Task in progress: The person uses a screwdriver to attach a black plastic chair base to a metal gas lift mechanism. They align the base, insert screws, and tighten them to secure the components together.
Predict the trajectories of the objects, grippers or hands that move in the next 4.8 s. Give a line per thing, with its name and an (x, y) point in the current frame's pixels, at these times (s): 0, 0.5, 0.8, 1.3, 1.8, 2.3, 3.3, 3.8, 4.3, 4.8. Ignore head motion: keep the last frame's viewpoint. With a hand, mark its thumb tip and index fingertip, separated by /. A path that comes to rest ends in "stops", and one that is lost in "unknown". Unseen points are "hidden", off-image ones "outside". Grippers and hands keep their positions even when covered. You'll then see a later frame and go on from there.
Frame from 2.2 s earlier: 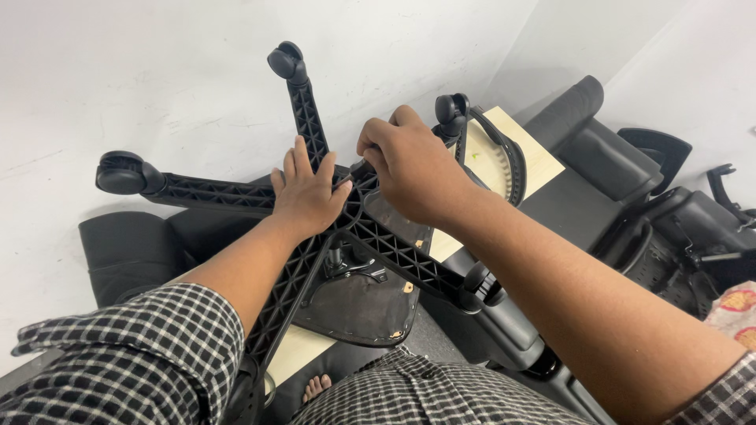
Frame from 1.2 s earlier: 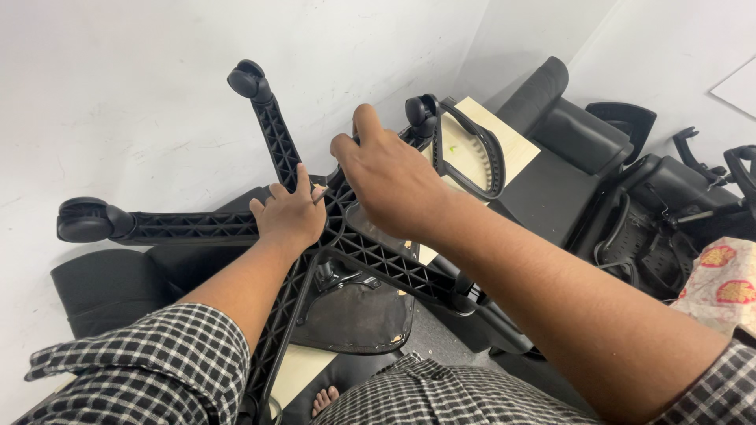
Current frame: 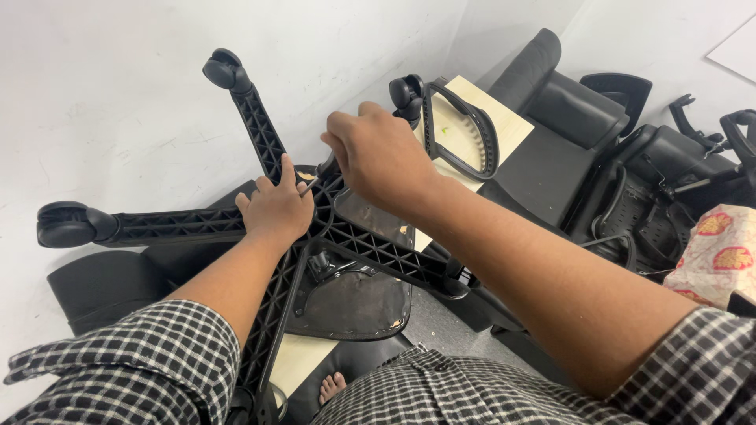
black-handled screwdriver: (327, 169) (329, 167) (320, 174) (326, 168) (326, 171) (316, 171) (293, 173) (300, 167) (311, 154) (310, 156)
left hand: (301, 188)/(284, 159) (301, 187)/(284, 158) (303, 188)/(284, 159) (305, 188)/(284, 159) (307, 191)/(284, 159) (310, 191)/(283, 157) (307, 185)/(283, 160) (304, 189)/(283, 159) (306, 191)/(282, 157) (335, 232)/(286, 160)
right hand: (334, 139)/(346, 142) (339, 142)/(351, 142) (313, 157)/(332, 150) (366, 156)/(337, 140) (372, 157)/(328, 132) (334, 155)/(310, 127) (311, 151)/(303, 140) (317, 140)/(312, 140) (330, 138)/(315, 131) (329, 139)/(314, 139)

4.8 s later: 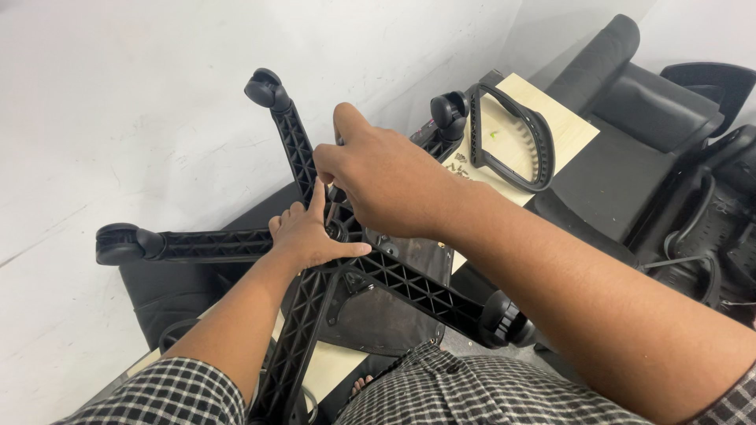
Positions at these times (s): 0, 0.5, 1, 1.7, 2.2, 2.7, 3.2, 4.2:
black-handled screwdriver: (335, 192) (335, 194) (331, 201) (345, 190) (346, 194) (341, 199) (342, 200) (345, 205)
left hand: (366, 254)/(319, 179) (360, 219)/(320, 182) (347, 211)/(303, 176) (343, 207)/(292, 186) (346, 209)/(291, 186) (344, 209)/(290, 185) (344, 211)/(292, 187) (367, 232)/(294, 190)
right hand: (355, 175)/(340, 174) (360, 180)/(335, 176) (345, 183)/(333, 179) (347, 168)/(358, 156) (332, 176)/(352, 160) (369, 188)/(345, 170) (363, 195)/(344, 176) (367, 182)/(347, 171)

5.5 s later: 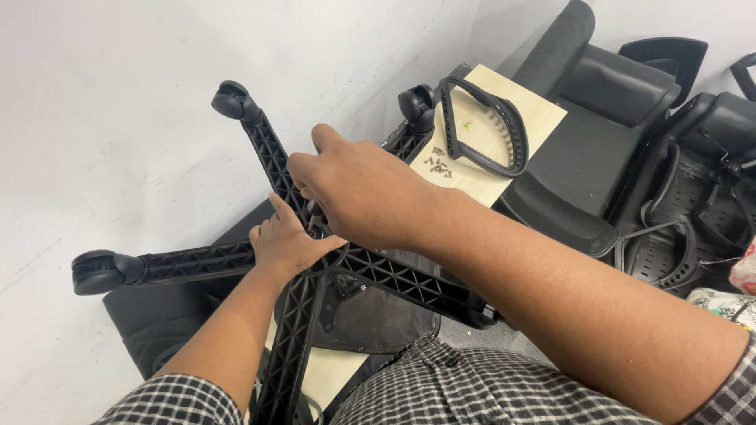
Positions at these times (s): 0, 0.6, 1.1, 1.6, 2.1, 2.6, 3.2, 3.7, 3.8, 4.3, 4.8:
black-handled screwdriver: (318, 215) (315, 220) (331, 212) (325, 211) (321, 214) (315, 214) (322, 206) (365, 200) (374, 215) (386, 252) (383, 265)
left hand: (349, 243)/(271, 196) (343, 227)/(271, 195) (331, 224)/(265, 197) (331, 220)/(266, 198) (327, 227)/(267, 196) (322, 216)/(268, 194) (324, 215)/(269, 195) (339, 219)/(266, 196) (346, 225)/(267, 198) (343, 237)/(273, 199) (337, 243)/(277, 194)
right hand: (318, 192)/(325, 187) (305, 199)/(323, 188) (329, 192)/(348, 186) (343, 207)/(324, 189) (312, 204)/(340, 201) (327, 206)/(328, 185) (321, 195)/(335, 185) (380, 209)/(381, 182) (395, 223)/(395, 202) (411, 269)/(415, 250) (406, 291)/(414, 274)

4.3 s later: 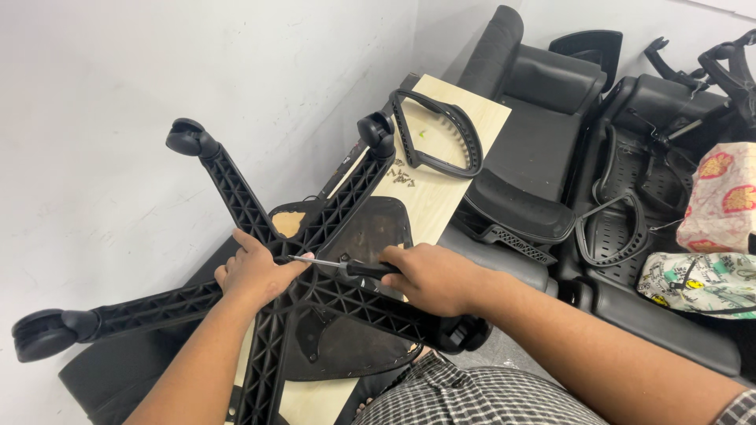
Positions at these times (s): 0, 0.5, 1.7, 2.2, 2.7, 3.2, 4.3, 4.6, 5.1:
black-handled screwdriver: (358, 269) (357, 283) (342, 293) (378, 223) (384, 224) (353, 278) (357, 287) (361, 279) (365, 210)
left hand: (314, 260)/(235, 233) (309, 268)/(239, 228) (336, 278)/(252, 221) (330, 292)/(267, 210) (335, 280)/(278, 204) (337, 285)/(293, 204) (328, 262)/(299, 223) (327, 262)/(292, 224) (325, 257)/(245, 223)
right hand: (385, 282)/(386, 263) (384, 305)/(389, 286) (365, 321)/(365, 301) (403, 234)/(401, 214) (406, 224)/(407, 214) (372, 273)/(372, 275) (382, 285)/(374, 289) (388, 275)/(378, 280) (383, 217)/(384, 203)

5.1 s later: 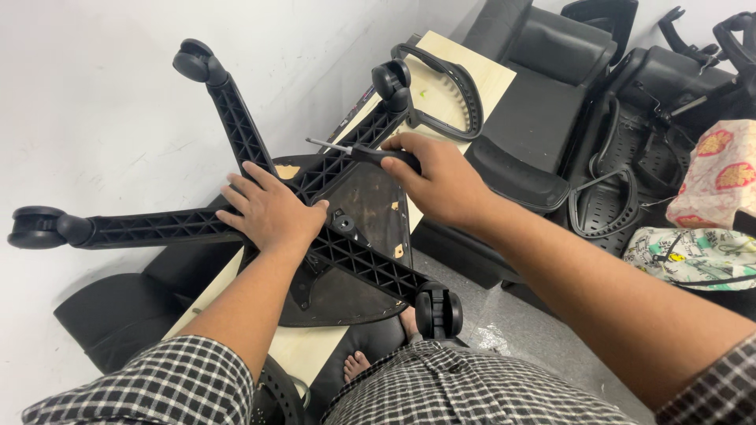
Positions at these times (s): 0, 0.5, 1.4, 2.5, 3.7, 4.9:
black-handled screwdriver: (366, 155) (346, 157) (363, 209) (366, 229) (349, 236) (363, 199)
left hand: (323, 208)/(245, 166) (324, 214)/(270, 163) (312, 245)/(301, 168) (335, 220)/(287, 168) (333, 209)/(280, 158) (305, 250)/(303, 165)
right hand: (384, 162)/(386, 151) (360, 168)/(367, 151) (364, 216)/(372, 205) (377, 245)/(387, 228) (351, 257)/(358, 225) (347, 211)/(357, 197)

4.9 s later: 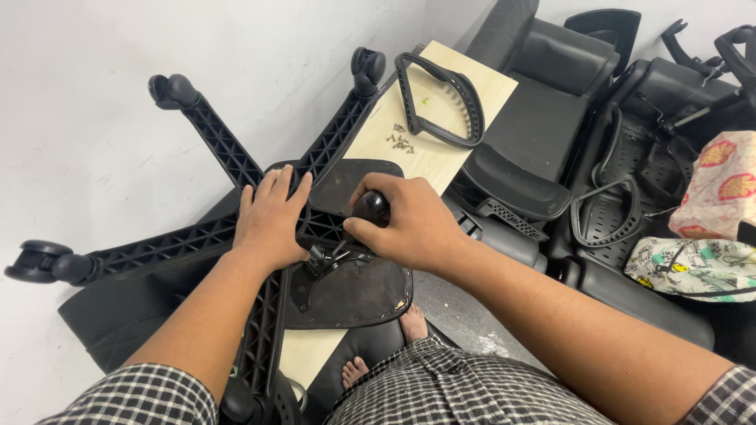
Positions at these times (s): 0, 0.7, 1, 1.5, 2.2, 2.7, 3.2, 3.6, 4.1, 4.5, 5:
black-handled screwdriver: (367, 213) (376, 184) (369, 194) (357, 206) hidden hidden hidden hidden hidden hidden (355, 190)
left hand: (309, 260)/(307, 174) (337, 264)/(308, 179) (338, 262)/(309, 181) (338, 262)/(308, 187) (337, 252)/(298, 186) (347, 251)/(294, 190) stops
right hand: (352, 226)/(362, 211) (365, 191)/(384, 172) (362, 211)/(371, 183) (361, 205)/(375, 189) (375, 201)/(375, 190) (375, 200)/(370, 187) (369, 193)/(370, 178) (365, 198)/(363, 181) (357, 205)/(359, 181) (360, 186)/(361, 174) (360, 196)/(367, 176)

